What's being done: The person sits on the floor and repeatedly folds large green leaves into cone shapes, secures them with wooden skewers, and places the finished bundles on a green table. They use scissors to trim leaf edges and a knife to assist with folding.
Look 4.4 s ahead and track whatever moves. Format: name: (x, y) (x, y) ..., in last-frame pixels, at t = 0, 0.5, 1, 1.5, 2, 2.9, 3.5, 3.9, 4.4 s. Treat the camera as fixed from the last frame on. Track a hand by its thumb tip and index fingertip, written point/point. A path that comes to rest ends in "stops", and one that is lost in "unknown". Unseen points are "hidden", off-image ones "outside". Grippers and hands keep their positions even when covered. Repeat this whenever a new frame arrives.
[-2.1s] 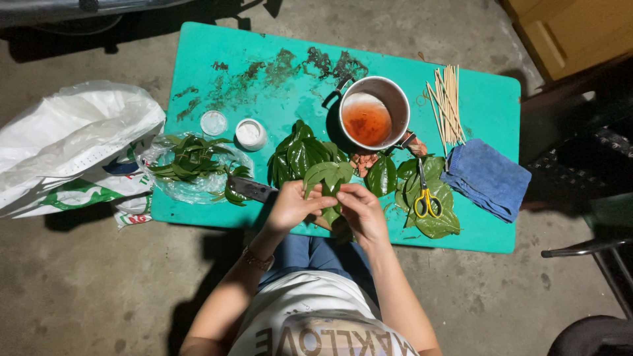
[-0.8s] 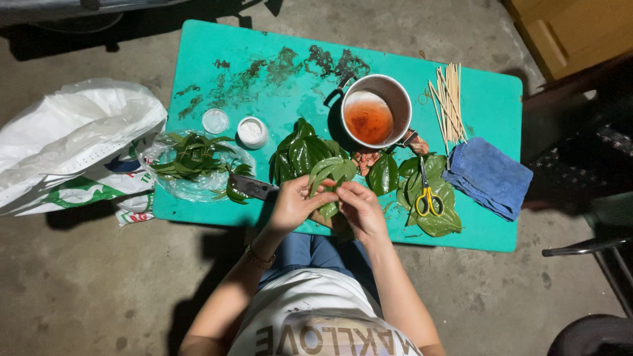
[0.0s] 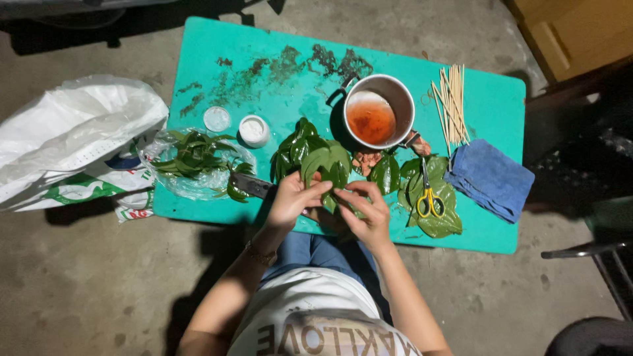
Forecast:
green betel leaf: (327, 168) (332, 173) (332, 173) (330, 177) (322, 169) (322, 172) (320, 186) (311, 180) (312, 180)
left hand: (325, 185)/(324, 180) (328, 190)/(331, 185) (328, 198)/(329, 186) (327, 197)/(331, 186) (324, 184)/(324, 176) (320, 180)/(322, 169) (327, 196)/(329, 188) (323, 187)/(323, 182) (322, 187)/(323, 179)
right hand: (344, 204)/(341, 189) (340, 195)/(347, 191) (340, 195)/(346, 191) (346, 189)/(348, 183) (343, 185)/(340, 180) (342, 189)/(342, 183) (343, 190)/(339, 179) (334, 188)/(338, 182) (333, 188)/(333, 179)

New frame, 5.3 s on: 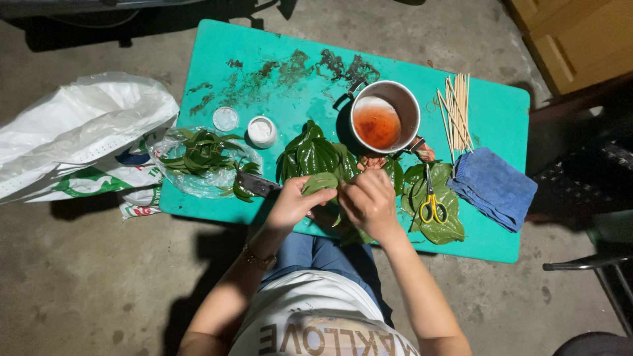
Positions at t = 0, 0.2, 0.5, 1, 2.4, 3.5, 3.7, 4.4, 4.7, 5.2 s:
green betel leaf: (320, 184) (317, 184) (325, 190) (314, 182) (293, 197) hidden hidden hidden hidden hidden
knife with wooden handle: (266, 187) (266, 187) (266, 187) (266, 187) (266, 187) (279, 205) (281, 206) (288, 209) (283, 206) (282, 205)
left hand: (332, 193)/(333, 189) (330, 191)/(332, 187) (333, 193)/(335, 190) (327, 186)/(321, 173) (301, 199)/(300, 192) (240, 190)/(236, 184) (244, 191)/(239, 185) (241, 190)/(235, 188) (238, 189)/(235, 187) (237, 187)/(230, 185)
right hand: (340, 194)/(343, 186) (341, 197)/(342, 186) (343, 188)/(345, 183) (337, 189)/(340, 182) (310, 198)/(310, 196) (307, 233)/(310, 214) (310, 229)/(312, 214) (319, 231)/(321, 217) (312, 227)/(312, 212) (310, 226)/(309, 212)

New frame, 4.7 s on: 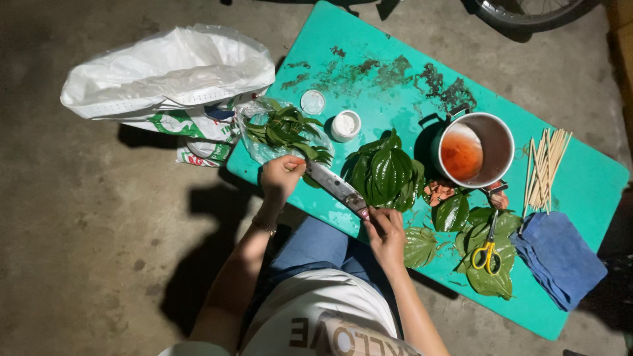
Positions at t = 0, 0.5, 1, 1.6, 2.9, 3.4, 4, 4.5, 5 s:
green betel leaf: hidden hidden hidden hidden (438, 168) (435, 180) (402, 150) (339, 145) (287, 138)
knife with wooden handle: (344, 194) (343, 193) (344, 192) (360, 199) (346, 190) stops
yellow-handled scissors: (490, 245) (490, 245) (490, 245) (490, 245) (506, 222) (496, 234) (473, 210) (404, 168) (360, 131)
left hand: (304, 165)/(300, 161) (306, 163)/(299, 159) (305, 161)/(300, 158) (377, 159)/(372, 150) (433, 200)/(436, 184) (426, 201)/(430, 185) (394, 165)/(396, 144) (332, 163)/(336, 139) (284, 153)/(283, 130)
right hand: (366, 223)/(371, 208) (363, 221)/(367, 207) (363, 220)/(366, 204) (370, 217)/(381, 201) (487, 224)/(491, 222) (490, 254)/(499, 254) (471, 227)/(472, 218) (411, 183)/(416, 177) (368, 145)/(379, 135)

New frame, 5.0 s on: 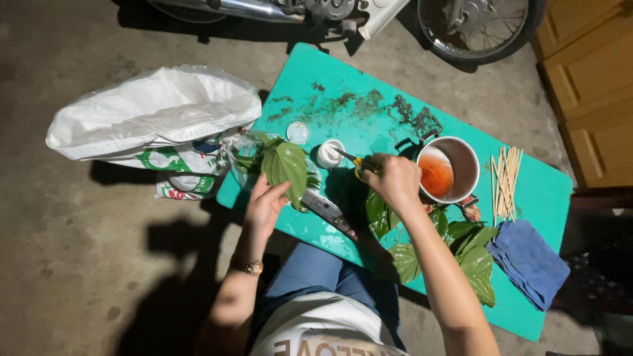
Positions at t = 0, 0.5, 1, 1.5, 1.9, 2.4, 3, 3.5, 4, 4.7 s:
green betel leaf: (287, 169) (307, 165) (305, 164) (336, 169) (350, 173) (395, 196) (415, 215) (409, 207) (410, 210) (408, 202)
yellow-handled scissors: (358, 162) (351, 158) (367, 169) (372, 199) (393, 206) (494, 247) (479, 247) (490, 251) stops
left hand: (285, 184)/(282, 162) (306, 172)/(312, 158) (307, 175)/(305, 160) (339, 185)/(342, 172) (353, 188)/(358, 178) (387, 211)/(391, 184) (405, 231)/(412, 206) (406, 227)/(410, 211) (396, 219)/(407, 217) (396, 214)/(397, 213)
right hand: (364, 174)/(373, 164) (350, 168)/(361, 160) (378, 183)/(384, 184) (377, 217)/(386, 208) (396, 224)/(406, 219) (477, 259)/(476, 256) (475, 263)/(483, 261) (423, 233)/(427, 224) (422, 229)/(429, 224) (411, 233)/(420, 220)

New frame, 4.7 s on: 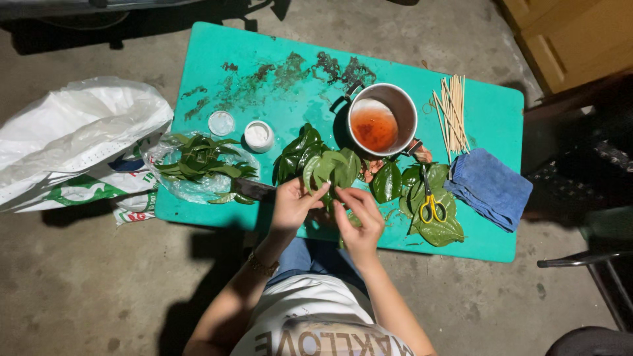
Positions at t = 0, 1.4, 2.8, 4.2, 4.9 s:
green betel leaf: (330, 172) (330, 180) (332, 179) (345, 172) (342, 179)
left hand: (325, 187)/(328, 186) (327, 196)/(327, 189) (323, 195)/(327, 190) (335, 197)/(331, 178) (336, 205)/(338, 186)
right hand: (336, 203)/(340, 189) (340, 213)/(341, 204) (345, 192)/(347, 182) (349, 187)/(348, 178) (351, 195)/(349, 178)

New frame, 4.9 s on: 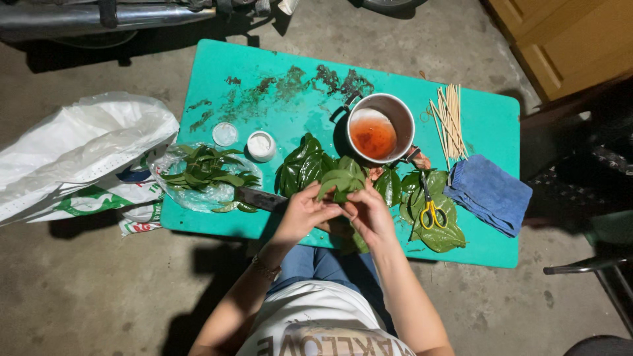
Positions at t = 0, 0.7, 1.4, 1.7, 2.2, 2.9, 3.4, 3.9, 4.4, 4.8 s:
green betel leaf: (341, 183) (330, 185) (317, 189) (320, 194) (325, 196) (326, 194) (319, 192) stops
left hand: (336, 208)/(338, 189) (331, 196)/(333, 186) (329, 195)/(326, 194) (328, 198)/(326, 196) (329, 200)/(329, 191) (325, 193)/(322, 182) (315, 189)/(306, 177) (314, 194)/(303, 175) (313, 188)/(310, 182) (317, 188)/(313, 181)
right hand: (351, 198)/(348, 182) (350, 191)/(351, 181) (336, 194)/(340, 190) (339, 192)/(339, 186) (338, 195)/(338, 189) (334, 193)/(338, 191) (323, 200)/(322, 188) (323, 201)/(322, 188) (321, 203)/(323, 192) (322, 205)/(327, 194)

